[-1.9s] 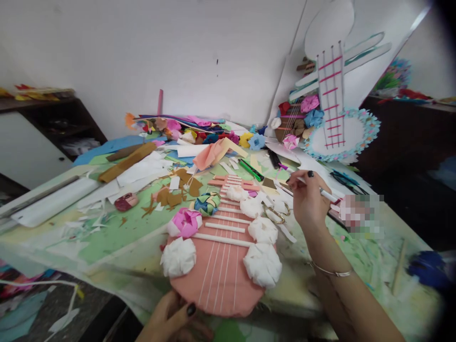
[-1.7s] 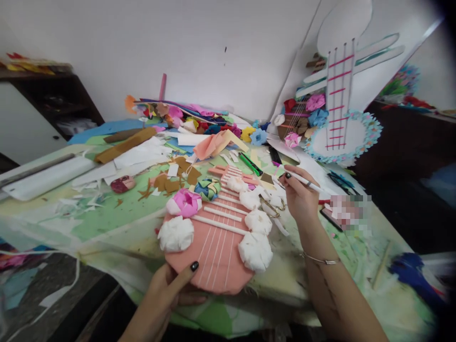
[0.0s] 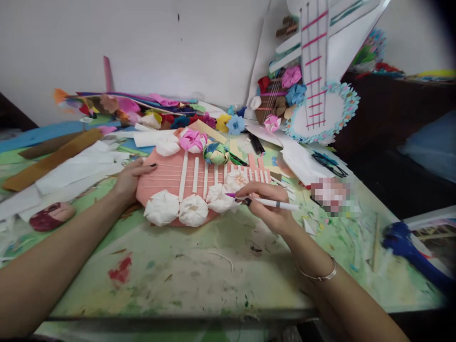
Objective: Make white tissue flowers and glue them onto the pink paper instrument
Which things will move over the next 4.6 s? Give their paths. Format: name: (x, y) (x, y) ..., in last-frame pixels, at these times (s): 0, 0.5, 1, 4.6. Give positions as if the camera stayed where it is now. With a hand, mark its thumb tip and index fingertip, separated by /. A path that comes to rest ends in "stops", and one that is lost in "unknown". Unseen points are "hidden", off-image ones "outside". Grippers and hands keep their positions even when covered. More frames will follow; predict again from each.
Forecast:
white marker with purple tip: (262, 201) (253, 213) (250, 216) (247, 216)
right hand: (248, 201)/(239, 199) (238, 208)/(233, 209) (237, 209)/(231, 211) (234, 208)/(226, 208)

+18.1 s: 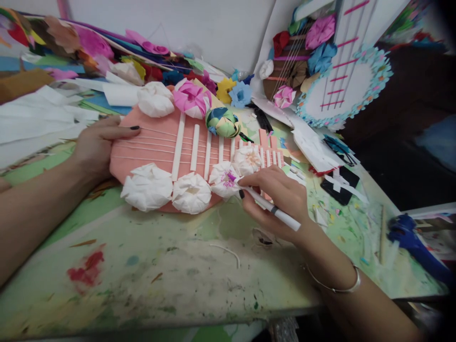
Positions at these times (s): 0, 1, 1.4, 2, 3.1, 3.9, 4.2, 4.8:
white marker with purple tip: (265, 203) (273, 205) (284, 205) (270, 209) (336, 150) (269, 187) (266, 190) (263, 193)
left hand: (142, 134)/(139, 127) (142, 135)/(143, 127) (144, 133)/(136, 128) (143, 133)/(138, 126) (140, 136)/(134, 125) (139, 140)/(134, 129) (139, 138)/(133, 131) (140, 139)/(130, 131)
right hand: (247, 192)/(240, 191) (251, 190)/(245, 191) (261, 192)/(253, 194) (253, 198)/(246, 202) (315, 147)/(314, 142) (237, 185)/(250, 193) (236, 187)/(249, 195) (232, 190)/(245, 197)

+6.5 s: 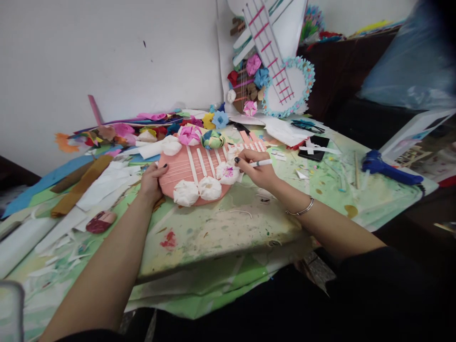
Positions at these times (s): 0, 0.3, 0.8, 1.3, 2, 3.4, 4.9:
white marker with purple tip: (254, 164) (253, 167) (250, 168) (250, 167) (246, 170) (252, 167) (245, 169)
right hand: (237, 161)/(242, 170) (234, 163)/(239, 171) (233, 164)/(238, 172) (232, 163)/(237, 170) (229, 167)/(234, 173) (236, 166)/(243, 174) (233, 165)/(239, 172)

